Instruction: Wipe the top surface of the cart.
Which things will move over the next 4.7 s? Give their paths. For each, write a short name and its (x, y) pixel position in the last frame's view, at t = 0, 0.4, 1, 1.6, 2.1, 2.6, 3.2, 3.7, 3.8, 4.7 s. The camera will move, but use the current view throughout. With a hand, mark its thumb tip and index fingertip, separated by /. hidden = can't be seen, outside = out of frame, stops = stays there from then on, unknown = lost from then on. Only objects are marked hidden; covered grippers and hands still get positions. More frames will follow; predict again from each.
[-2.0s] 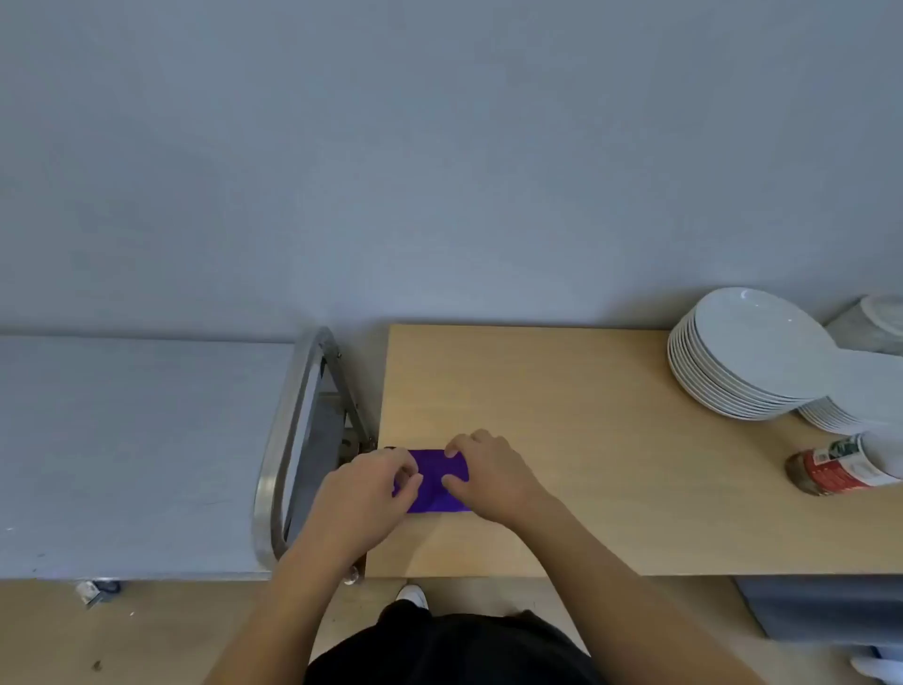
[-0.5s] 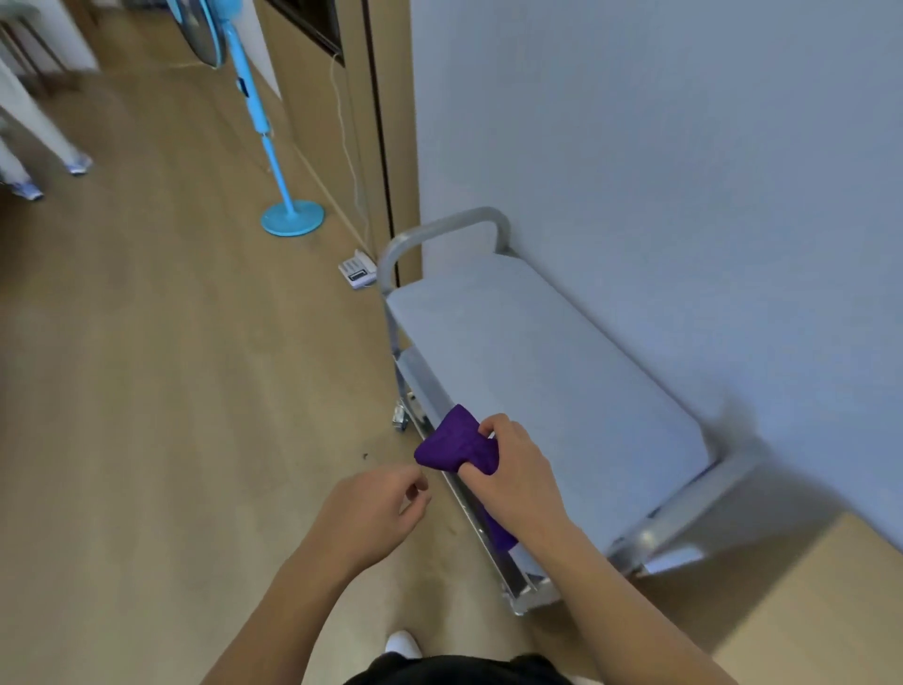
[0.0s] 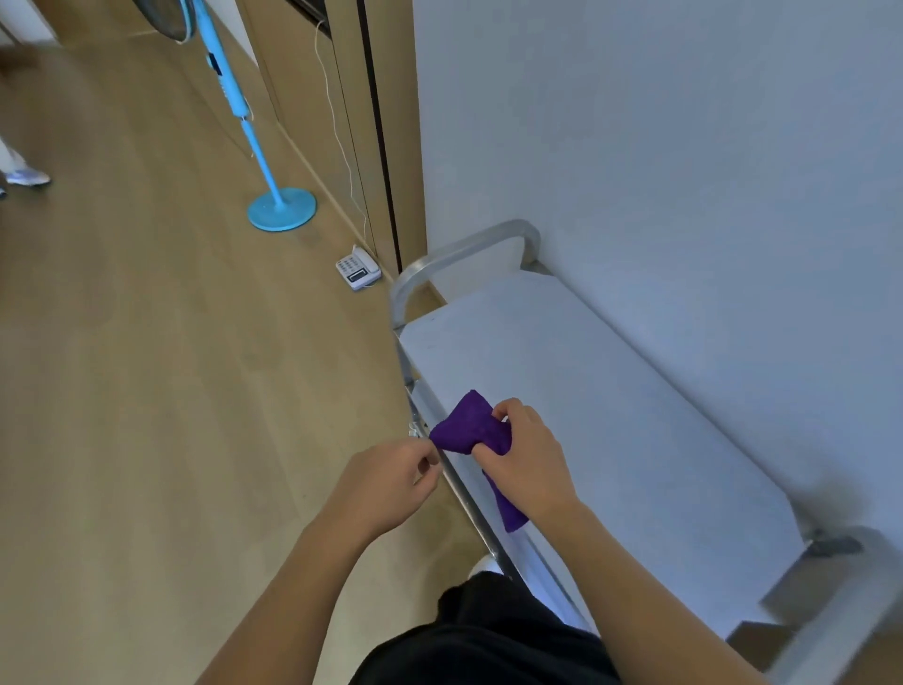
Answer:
purple cloth: (483, 443) (497, 353) (469, 364) (448, 345) (456, 350) (429, 338) (431, 337) (476, 366) (480, 370) (464, 347)
left hand: (437, 462)/(439, 465) (446, 353)/(447, 358) (419, 348)/(420, 349) (400, 358)/(428, 346) (399, 363)/(428, 346) (394, 350)/(421, 344) stops
right hand: (475, 446)/(490, 417) (493, 354)/(510, 338) (462, 369)/(494, 356) (443, 362)/(458, 349) (435, 368)/(451, 345) (416, 358)/(437, 326) (429, 355)/(446, 330) (460, 379)/(487, 364) (467, 378)/(495, 365) (443, 364)/(471, 343)

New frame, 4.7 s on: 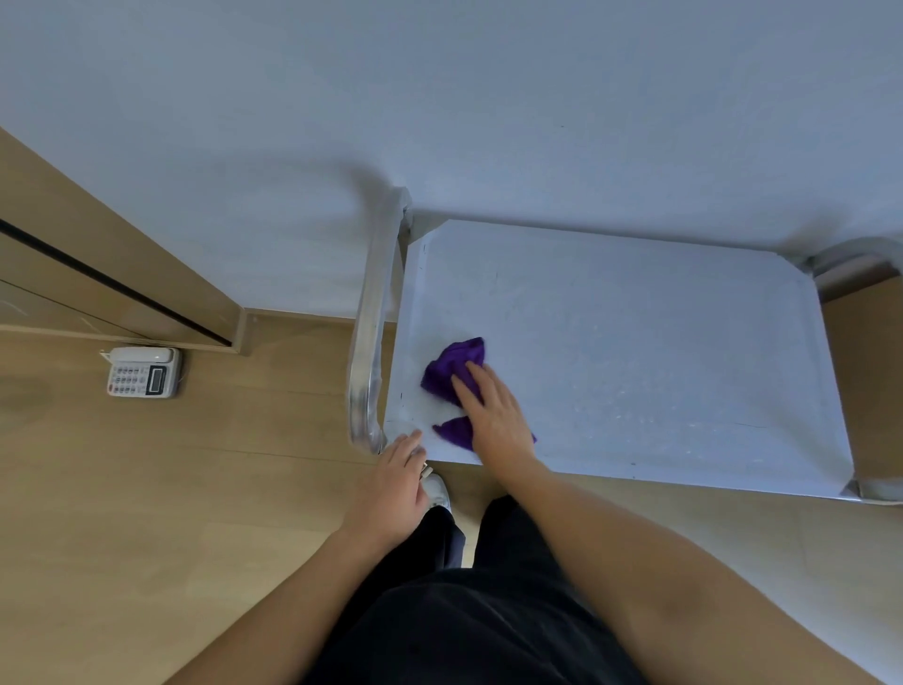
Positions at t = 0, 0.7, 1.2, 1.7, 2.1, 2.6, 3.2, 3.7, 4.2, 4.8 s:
purple cloth: (460, 387) (516, 367) (493, 365) (473, 383) (496, 354) (536, 312) (545, 297) (551, 274) (449, 274) (446, 272)
left hand: (419, 477)/(427, 443) (421, 479)/(427, 449) (417, 481)/(425, 447) (435, 461)/(439, 416) (445, 410)/(439, 368) (460, 405)/(444, 363) (447, 407)/(443, 358) (448, 407)/(444, 357) (438, 409)/(446, 352) (437, 407)/(446, 351)
right hand: (461, 425)/(463, 377) (519, 396)/(521, 347) (502, 397)/(496, 353) (490, 415)/(478, 376) (497, 387)/(491, 344) (524, 333)/(531, 294) (540, 317)/(547, 278) (545, 295)/(553, 267) (452, 297)/(457, 268) (449, 296)/(442, 242)

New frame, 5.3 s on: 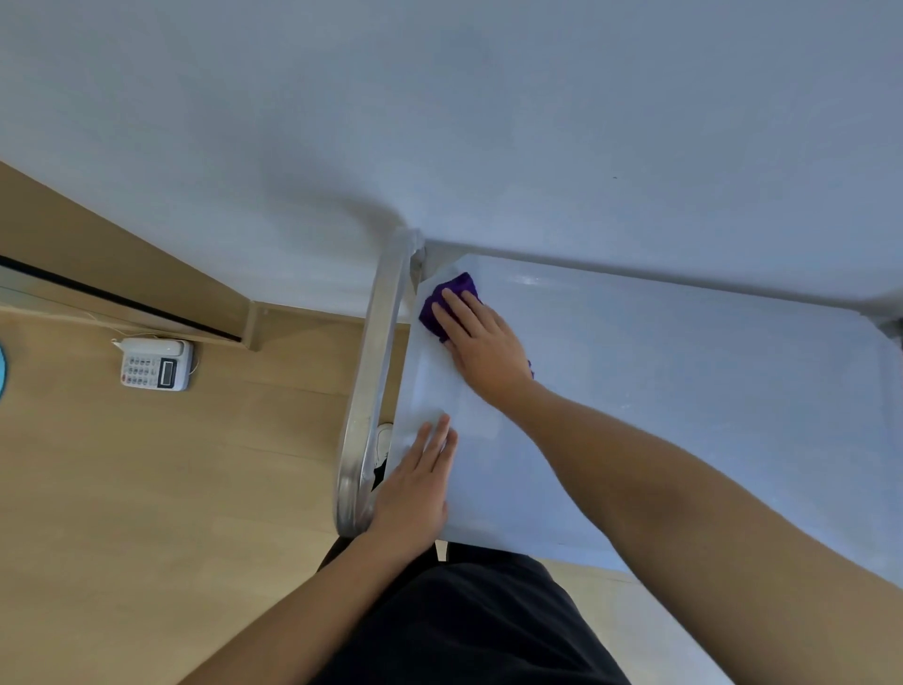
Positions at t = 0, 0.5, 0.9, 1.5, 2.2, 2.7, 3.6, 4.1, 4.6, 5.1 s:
purple cloth: (459, 314) (445, 339) (559, 322) (597, 356) (591, 400) (553, 426) (582, 486) (686, 492) (665, 477) (617, 493)
left hand: (441, 484)/(453, 421) (447, 486)/(453, 421) (447, 486)/(452, 421) (447, 489)/(455, 423) (446, 490)/(454, 424) (450, 494)/(458, 436) (444, 537)/(455, 483) (500, 541)/(512, 512) (569, 557)/(577, 528) (568, 562)/(577, 520)
right hand: (453, 343)/(441, 305) (457, 376)/(426, 321) (561, 356)/(561, 296) (609, 406)/(598, 342) (600, 440)/(595, 389) (578, 485)/(558, 425) (571, 530)/(574, 466) (669, 526)/(692, 478) (674, 543)/(666, 473) (620, 551)/(605, 491)

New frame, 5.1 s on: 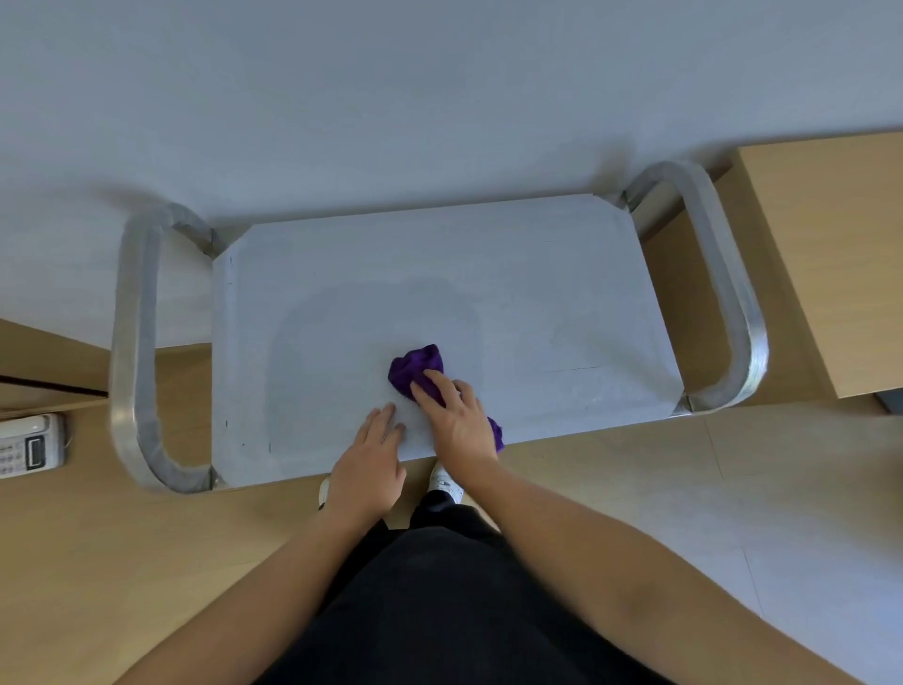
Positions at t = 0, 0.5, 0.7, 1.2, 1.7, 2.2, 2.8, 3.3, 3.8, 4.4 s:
purple cloth: (430, 387) (459, 378) (380, 400) (412, 380) (489, 366) (555, 355) (598, 347) (560, 358) (587, 354) (576, 355)
left hand: (398, 457)/(402, 421) (342, 471)/(362, 435) (336, 473)/(356, 436) (329, 472)/(352, 437) (347, 464)/(364, 440) (483, 422)/(497, 394) (517, 425)/(527, 386) (520, 426)/(528, 385) (519, 424)/(529, 385) (476, 435)/(490, 397)
right hand: (447, 436)/(419, 388) (454, 415)/(442, 369) (396, 446)/(366, 407) (415, 422)/(399, 376) (491, 416)/(483, 363) (574, 381)/(555, 346) (618, 388)/(599, 343) (585, 404)/(561, 361) (592, 392)/(571, 350) (571, 384)/(559, 341)

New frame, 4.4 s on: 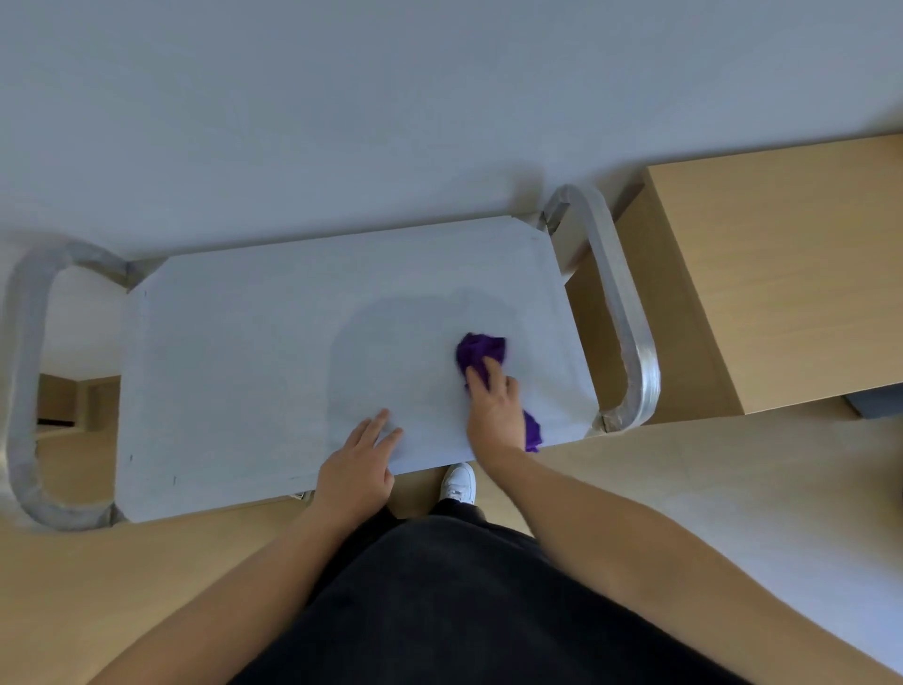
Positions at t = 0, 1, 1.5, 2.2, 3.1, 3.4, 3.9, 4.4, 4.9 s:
purple cloth: (490, 377) (401, 395) (511, 363) (472, 313) (517, 276) (423, 286) (422, 303) (426, 366) (428, 356)
left hand: (383, 463)/(401, 423) (321, 459)/(341, 428) (382, 426)/(399, 391) (405, 420)/(408, 386) (405, 422)/(407, 383) (404, 423)/(406, 382) (403, 418)/(407, 389) (391, 375)/(395, 391) (418, 342)/(401, 351)
right hand: (485, 407)/(473, 364) (409, 430)/(401, 385) (511, 378)/(520, 345) (478, 344)/(466, 302) (519, 294)/(512, 248) (439, 317)/(419, 280) (440, 297)/(445, 284) (429, 367)/(440, 363) (434, 350)/(445, 332)

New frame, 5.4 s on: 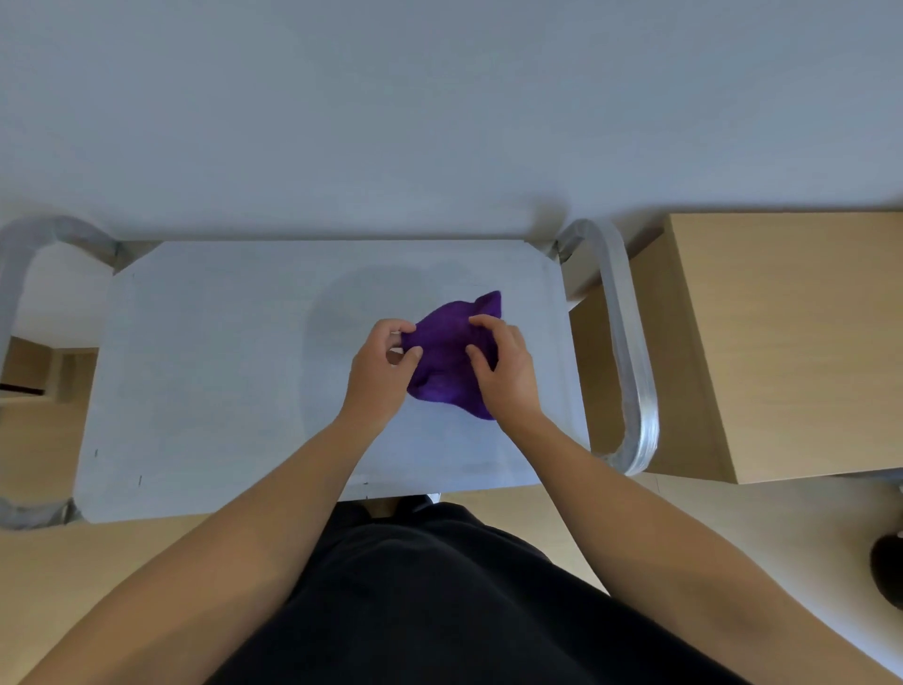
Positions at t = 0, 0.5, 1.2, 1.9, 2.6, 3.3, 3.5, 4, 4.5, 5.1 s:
purple cloth: (453, 354) (481, 352) (477, 313) (492, 289) (390, 309) (279, 323) (340, 293) (226, 314) (319, 285) (173, 306)
left hand: (415, 347)/(413, 328) (399, 434)/(404, 401) (399, 431)/(402, 398) (399, 433)/(401, 397) (362, 442)/(382, 409) (214, 435)/(220, 390) (233, 446)/(222, 385) (235, 451)/(219, 385) (233, 450)/(219, 385) (237, 450)/(227, 390)
right hand: (474, 347)/(474, 317) (468, 354)/(477, 321) (475, 319)/(476, 287) (494, 289)/(496, 264) (376, 316)/(378, 287) (265, 345)/(265, 309) (339, 294)/(343, 266) (221, 346)/(198, 299) (301, 284)/(313, 259) (182, 339)/(149, 287)

